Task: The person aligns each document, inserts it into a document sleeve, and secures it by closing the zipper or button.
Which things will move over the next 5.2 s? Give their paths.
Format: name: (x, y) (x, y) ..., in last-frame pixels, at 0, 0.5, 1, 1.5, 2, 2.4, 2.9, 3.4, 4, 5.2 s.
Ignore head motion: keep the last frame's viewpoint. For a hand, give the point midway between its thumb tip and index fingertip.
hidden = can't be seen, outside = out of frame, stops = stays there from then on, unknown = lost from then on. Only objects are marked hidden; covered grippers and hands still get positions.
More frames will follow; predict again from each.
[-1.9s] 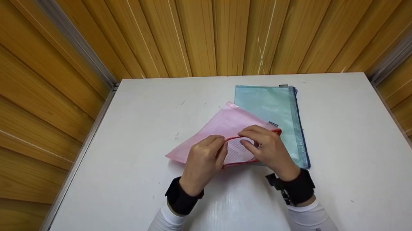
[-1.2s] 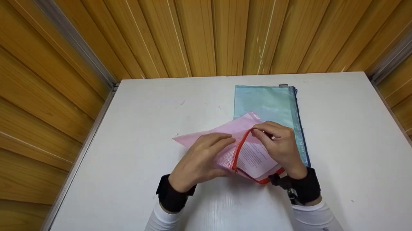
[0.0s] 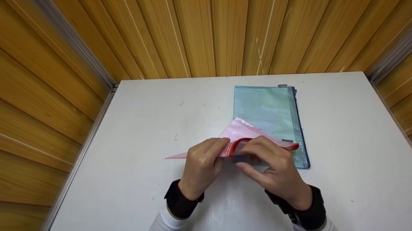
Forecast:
pink document sleeve with red zipper: (236, 139) (236, 141) (235, 142) (237, 144) (236, 145) (235, 146) (234, 147) (233, 147) (231, 146) (226, 144)
left hand: (232, 146) (239, 152) (241, 155) (238, 155) (232, 152) (229, 151) (223, 149) (216, 146) (209, 143) (197, 141)
right hand: (242, 160) (244, 162) (248, 162) (251, 159) (254, 155) (255, 152) (258, 148) (258, 147) (262, 145) (267, 141)

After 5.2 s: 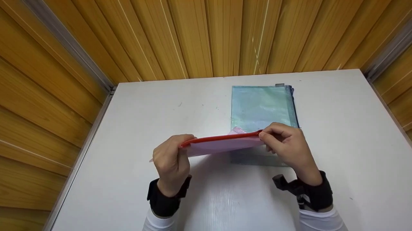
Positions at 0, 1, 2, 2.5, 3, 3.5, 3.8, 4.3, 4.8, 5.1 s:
left hand: (193, 142) (190, 141) (184, 139) (180, 138) (177, 138) (170, 138) (171, 138) (169, 138) (166, 138) (172, 138)
right hand: (264, 140) (269, 135) (275, 134) (279, 130) (284, 128) (286, 131) (289, 127) (292, 126) stops

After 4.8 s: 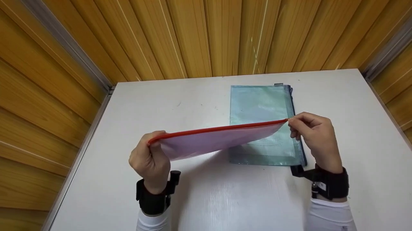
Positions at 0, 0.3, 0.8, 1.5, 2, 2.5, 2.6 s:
pink document sleeve with red zipper: (216, 140) (218, 141) (215, 142) (217, 142) (231, 145) (234, 144) (236, 142)
left hand: (165, 137) (170, 137) (170, 135) (193, 152) (230, 169) (259, 186) (261, 186)
right hand: (291, 124) (289, 123) (273, 126) (258, 132) (262, 122) (267, 123) (269, 122)

